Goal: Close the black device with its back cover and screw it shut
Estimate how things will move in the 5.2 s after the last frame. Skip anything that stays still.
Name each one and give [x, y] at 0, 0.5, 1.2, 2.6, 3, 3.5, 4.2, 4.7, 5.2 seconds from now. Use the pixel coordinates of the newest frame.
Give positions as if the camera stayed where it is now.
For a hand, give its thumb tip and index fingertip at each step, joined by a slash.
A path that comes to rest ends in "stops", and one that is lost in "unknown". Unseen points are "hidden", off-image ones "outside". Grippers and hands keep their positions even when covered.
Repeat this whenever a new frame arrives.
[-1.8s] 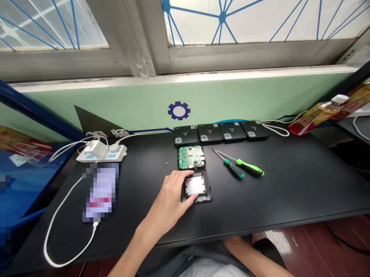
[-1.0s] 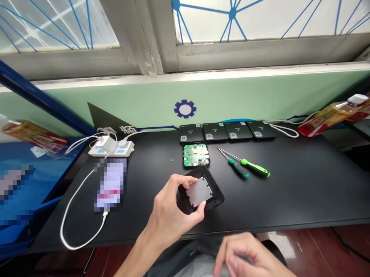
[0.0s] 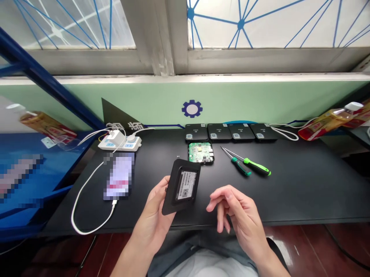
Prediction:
black back cover with label and metal plate: [183, 187] [187, 193] [201, 192] [239, 174] [239, 174] [242, 173] [239, 184] [232, 193] [241, 221]
black device body with green circuit board: [201, 153] [201, 153] [201, 153] [200, 162] [201, 169] [205, 170] stops
left hand: [170, 181]/[175, 179] [172, 188]/[172, 179] [191, 183]/[190, 180] [203, 195]/[210, 182] [201, 199]/[208, 189] unknown
right hand: [227, 191]/[211, 200] [235, 184]/[237, 200] [200, 217]/[213, 165] [260, 165]/[220, 166] [261, 165]/[221, 165] [266, 166]/[225, 162] [264, 195]/[227, 164] [269, 176]/[228, 167] [255, 200]/[211, 194]

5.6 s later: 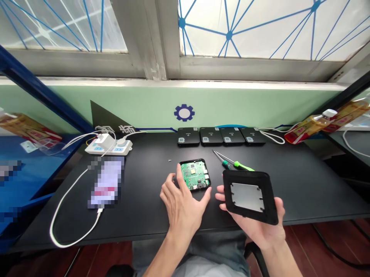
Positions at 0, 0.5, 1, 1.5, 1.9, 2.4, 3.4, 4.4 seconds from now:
black back cover with label and metal plate: [249, 196] [271, 200] [228, 189] [195, 177] [193, 178] [193, 179] [196, 168] [196, 170]
black device body with green circuit board: [195, 175] [192, 175] [194, 178] [178, 182] [175, 183] [176, 183] [192, 180] [194, 183]
left hand: [204, 185]/[178, 165] [198, 188]/[173, 160] [190, 195]/[172, 157] [190, 199]/[176, 155] [190, 200]/[176, 156] [190, 200]/[177, 157] [188, 159]/[193, 155] unknown
right hand: [280, 192]/[232, 180] [313, 207]/[251, 175] [239, 210]/[221, 173] [198, 193]/[185, 166] [196, 195]/[183, 169] [197, 195]/[185, 171] [201, 178]/[190, 161] [206, 155]/[210, 167]

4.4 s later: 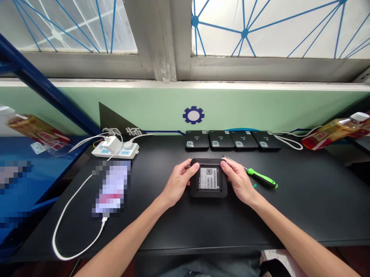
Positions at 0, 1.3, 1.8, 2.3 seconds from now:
black back cover with label and metal plate: [209, 178] [199, 169] [206, 186] [207, 184]
black device body with green circuit board: [208, 193] [197, 183] [206, 201] [209, 201]
right hand: [220, 162]/[224, 175] [213, 173]/[221, 189] [215, 169]/[220, 184] [213, 168]/[219, 183]

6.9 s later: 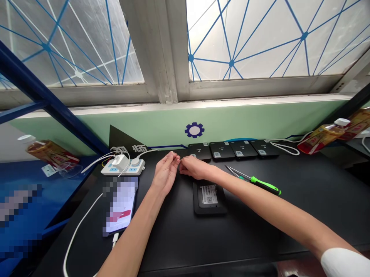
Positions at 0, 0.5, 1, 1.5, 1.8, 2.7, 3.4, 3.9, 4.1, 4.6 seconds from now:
tiny screws: [179, 160] [205, 164] [217, 177] [216, 182] [216, 183] [212, 176] [215, 176] [217, 191] [219, 205] [217, 206]
left hand: [177, 151]/[175, 154] [190, 157]/[188, 161] [204, 166]/[201, 170] [202, 165]/[199, 169] [203, 166]/[200, 170] [215, 174]/[212, 176] [206, 168]/[200, 171] [204, 167]/[202, 167] [207, 173]/[204, 172] [207, 175]/[202, 175]
right hand: [178, 177]/[178, 171] [200, 166]/[204, 166] [216, 176]/[217, 179] [216, 180]/[216, 183] [216, 181]/[216, 185] [214, 178]/[212, 176] [216, 176]/[219, 177] [218, 191]/[217, 191] [219, 207]/[220, 205] [217, 208]/[218, 207]

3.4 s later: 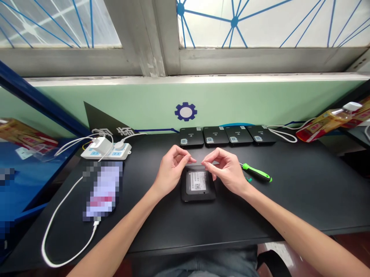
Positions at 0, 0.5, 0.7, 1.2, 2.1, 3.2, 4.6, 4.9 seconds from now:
tiny screws: [202, 163] [204, 179] [204, 193] [203, 193] hidden hidden hidden hidden
left hand: [193, 155]/[187, 157] [191, 153]/[190, 154] [194, 160]/[191, 159] [194, 162]/[190, 162] [191, 168]/[190, 170] [192, 167]/[188, 171] [189, 165]/[189, 165] [194, 174]/[193, 164]
right hand: [203, 163]/[207, 165] [205, 179]/[204, 179] [205, 195]/[207, 193] [202, 196]/[204, 194] [205, 199]/[201, 192] [204, 197]/[201, 191] [203, 189]/[202, 190] [214, 156]/[210, 159]

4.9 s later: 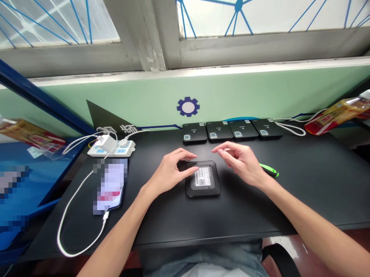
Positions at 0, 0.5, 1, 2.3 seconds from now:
lime green and black screwdriver: [267, 169] [267, 169] [265, 159] [222, 147]
left hand: [198, 169]/[197, 160] [204, 182]/[201, 163] stops
right hand: [218, 151]/[214, 155] [255, 145]/[249, 143] [265, 164]/[265, 161] [221, 149]/[226, 149]

